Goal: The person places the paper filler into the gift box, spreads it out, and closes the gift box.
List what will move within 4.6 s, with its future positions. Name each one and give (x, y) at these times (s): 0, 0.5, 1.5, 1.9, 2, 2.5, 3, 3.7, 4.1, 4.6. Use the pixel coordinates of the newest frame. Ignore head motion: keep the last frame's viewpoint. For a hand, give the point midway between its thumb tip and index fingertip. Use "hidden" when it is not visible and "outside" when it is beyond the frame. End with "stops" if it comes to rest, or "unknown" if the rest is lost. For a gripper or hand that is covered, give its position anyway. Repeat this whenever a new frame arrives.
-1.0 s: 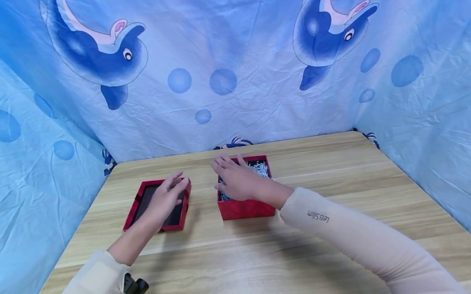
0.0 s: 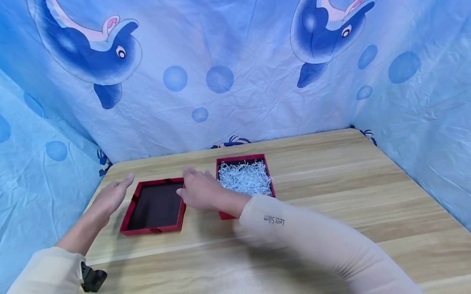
red gift box lid with ribbon bow: (155, 206) (155, 206) (155, 206) (156, 205) (156, 205) (156, 204) (155, 201) (157, 181) (168, 162) (202, 151)
left hand: (118, 180) (114, 185) (122, 190) (127, 193) (128, 193) (127, 193) (128, 188) (130, 171) (140, 153) (173, 144)
right hand: (174, 181) (165, 186) (170, 195) (170, 197) (170, 198) (169, 199) (168, 194) (170, 170) (183, 150) (217, 139)

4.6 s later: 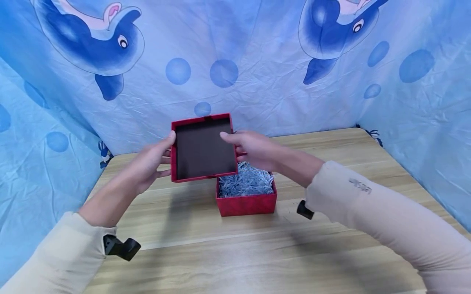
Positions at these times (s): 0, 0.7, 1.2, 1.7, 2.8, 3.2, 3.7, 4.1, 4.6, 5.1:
red gift box lid with ribbon bow: (204, 148) (240, 146) (237, 139) (235, 134) (238, 138) (241, 144) (243, 146) (244, 148) (244, 150) (245, 163)
left hand: (174, 139) (208, 138) (205, 130) (197, 125) (203, 146) (204, 159) (205, 166) (206, 168) (206, 171) (211, 184)
right hand: (220, 136) (256, 136) (259, 127) (266, 122) (270, 133) (270, 149) (273, 156) (273, 160) (273, 164) (274, 177)

